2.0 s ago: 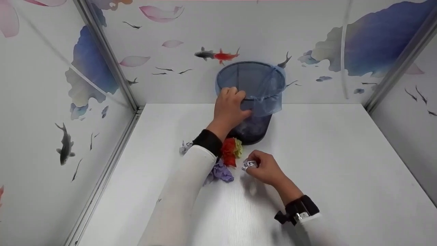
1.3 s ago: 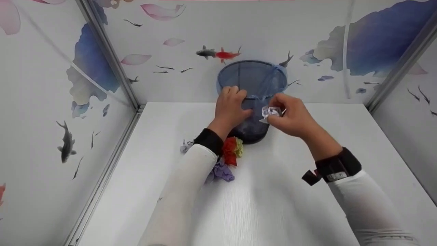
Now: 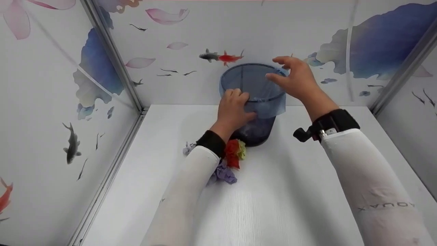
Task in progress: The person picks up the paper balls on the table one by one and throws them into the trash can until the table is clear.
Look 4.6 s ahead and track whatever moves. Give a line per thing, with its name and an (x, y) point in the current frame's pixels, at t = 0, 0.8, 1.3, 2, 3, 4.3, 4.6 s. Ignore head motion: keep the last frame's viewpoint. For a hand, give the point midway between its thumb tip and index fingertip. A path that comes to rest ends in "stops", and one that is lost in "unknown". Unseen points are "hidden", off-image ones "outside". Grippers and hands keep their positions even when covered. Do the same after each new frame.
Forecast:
left hand: (254, 109) (254, 110) (254, 110) (253, 112) (253, 109) (199, 152) (199, 152)
right hand: (273, 70) (266, 105) (266, 108) stops

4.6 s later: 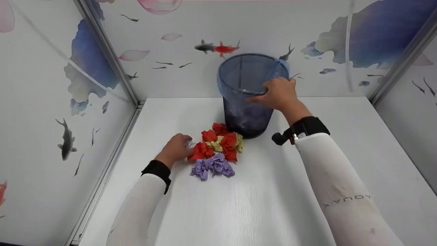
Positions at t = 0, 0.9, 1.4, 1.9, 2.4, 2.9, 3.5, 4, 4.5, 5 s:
white paper ball: (189, 145) (186, 146) (184, 149) (185, 134) (201, 100) (228, 72) (247, 75) hidden hidden hidden
left hand: (196, 146) (192, 149) (189, 149) (190, 133) (207, 98) (230, 71) (247, 76) (247, 81) (222, 105) (210, 142)

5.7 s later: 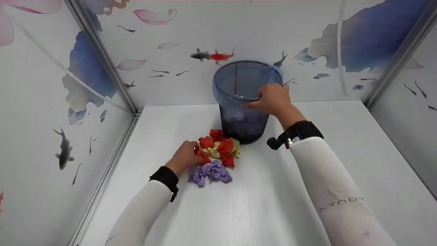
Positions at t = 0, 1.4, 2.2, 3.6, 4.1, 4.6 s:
red paper ball: (201, 157) (194, 156) (197, 115) hidden hidden hidden
left hand: (205, 156) (198, 155) (202, 115) (239, 79) (226, 99) (208, 145)

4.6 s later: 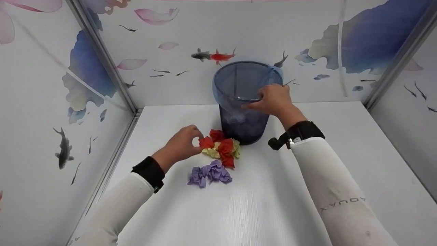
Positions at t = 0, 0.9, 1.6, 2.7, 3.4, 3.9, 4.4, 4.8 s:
small purple paper ball: (197, 177) (198, 177) (198, 177) (195, 137) (225, 80) (237, 75) (239, 85) hidden
left hand: (208, 145) (207, 178) (205, 179) (202, 138) (231, 82) (242, 76) (243, 79) (239, 88)

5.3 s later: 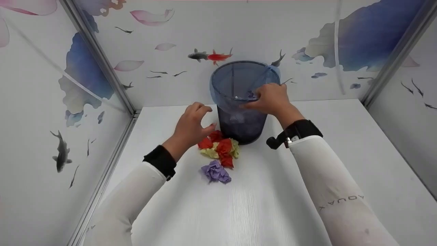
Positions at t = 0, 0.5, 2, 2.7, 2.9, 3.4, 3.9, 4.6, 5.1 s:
large purple paper ball: (216, 172) (216, 172) (217, 175) (212, 141) (213, 126) (224, 93) (237, 75) (237, 84) hidden
left hand: (217, 120) (220, 160) (219, 171) (215, 138) (214, 124) (223, 91) (237, 73) (241, 79) (218, 87)

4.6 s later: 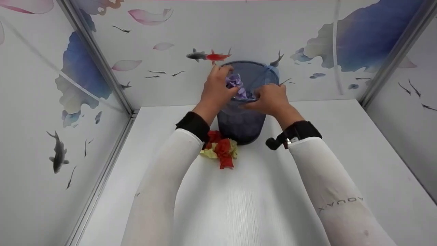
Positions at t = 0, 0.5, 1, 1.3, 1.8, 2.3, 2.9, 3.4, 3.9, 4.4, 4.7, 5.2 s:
red paper ball: (207, 145) (207, 145) (207, 145) (207, 145) (205, 145) (203, 146) (197, 142) (200, 122) (217, 79) (234, 75) (234, 78) hidden
left hand: (240, 80) (217, 87) (202, 125) (209, 138) (208, 149) (206, 150) (202, 146) (205, 124) (222, 83) (237, 80) (238, 82) (233, 89)

